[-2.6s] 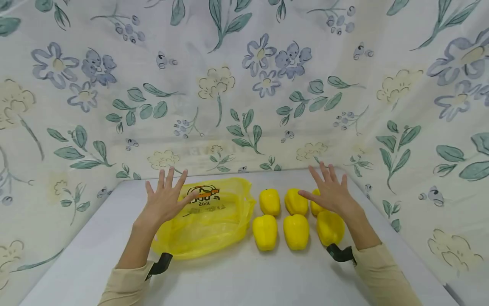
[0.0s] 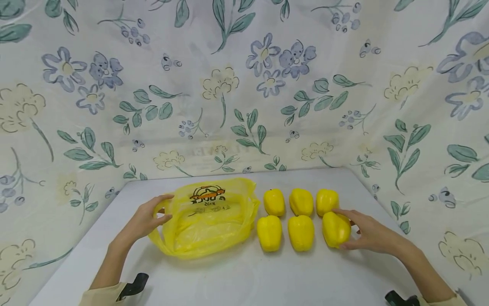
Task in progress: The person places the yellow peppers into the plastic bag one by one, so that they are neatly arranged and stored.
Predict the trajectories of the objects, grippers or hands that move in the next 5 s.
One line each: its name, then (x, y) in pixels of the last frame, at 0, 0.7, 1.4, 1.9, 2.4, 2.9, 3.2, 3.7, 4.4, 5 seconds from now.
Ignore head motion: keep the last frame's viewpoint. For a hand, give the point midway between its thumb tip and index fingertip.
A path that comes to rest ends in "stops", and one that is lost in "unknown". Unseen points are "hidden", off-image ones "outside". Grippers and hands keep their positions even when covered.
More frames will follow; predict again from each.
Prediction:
yellow bell pepper: (336, 229) (336, 229) (334, 211) (315, 198) (286, 191) (262, 188) (247, 187) (226, 192) (204, 201) (198, 205)
right hand: (331, 228) (332, 228) (329, 212) (311, 200) (281, 193) (256, 189) (242, 189) (220, 193) (199, 203) (192, 205)

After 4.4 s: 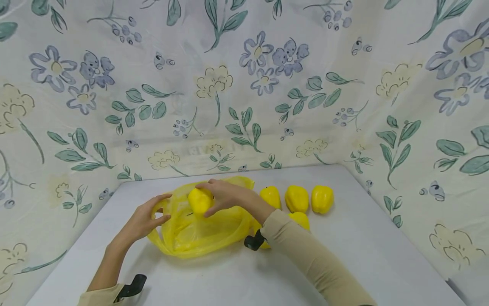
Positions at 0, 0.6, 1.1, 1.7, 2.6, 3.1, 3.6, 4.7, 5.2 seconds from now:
yellow bell pepper: (200, 201) (194, 204) (190, 207) stops
right hand: (194, 202) (188, 205) (184, 206) (182, 207) (190, 203) (210, 196) (243, 197) (291, 222) (292, 227)

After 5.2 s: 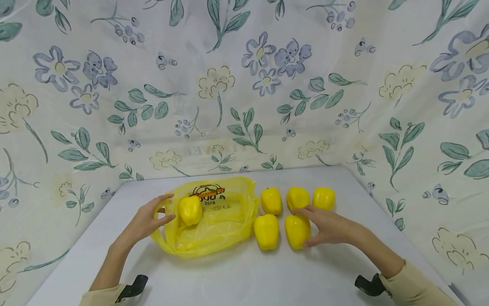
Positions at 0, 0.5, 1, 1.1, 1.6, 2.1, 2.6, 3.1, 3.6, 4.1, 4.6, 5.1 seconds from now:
yellow bell pepper: (298, 231) (297, 231) (297, 230) (297, 230) (295, 211) (279, 198) (257, 191) (233, 192) (221, 193) (213, 199) (212, 202) (210, 204)
right hand: (293, 229) (292, 229) (292, 229) (293, 228) (289, 210) (275, 198) (251, 192) (228, 191) (215, 191) (207, 199) stops

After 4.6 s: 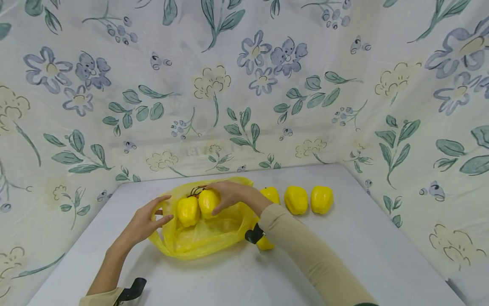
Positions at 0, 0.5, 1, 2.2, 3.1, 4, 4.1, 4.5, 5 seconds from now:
right hand: (203, 201) (202, 202) (202, 203) (209, 196) (247, 197) (262, 222) (262, 224) (261, 229) (261, 228)

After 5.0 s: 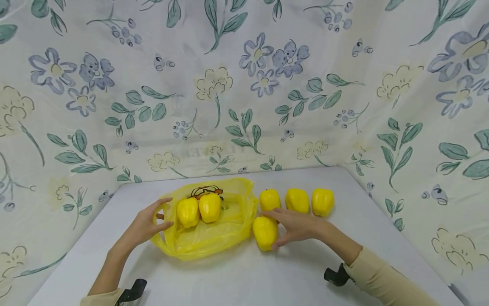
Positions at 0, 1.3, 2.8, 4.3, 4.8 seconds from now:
yellow bell pepper: (265, 233) (269, 214) (230, 189) (229, 198) (230, 198)
right hand: (261, 230) (266, 213) (225, 187) (225, 195) (225, 196)

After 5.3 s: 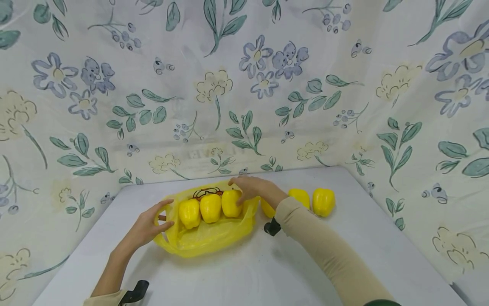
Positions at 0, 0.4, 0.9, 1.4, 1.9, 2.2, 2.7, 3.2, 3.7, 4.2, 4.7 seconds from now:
yellow bell pepper: (324, 202) (324, 202) (324, 202) (324, 202) (324, 202) (322, 202) (322, 201) (323, 201) (317, 188) (299, 181) (265, 182)
right hand: (227, 195) (231, 194) (243, 194) (277, 192) (309, 193) (312, 198) (315, 199) (315, 200) (309, 189) (290, 182) (254, 185)

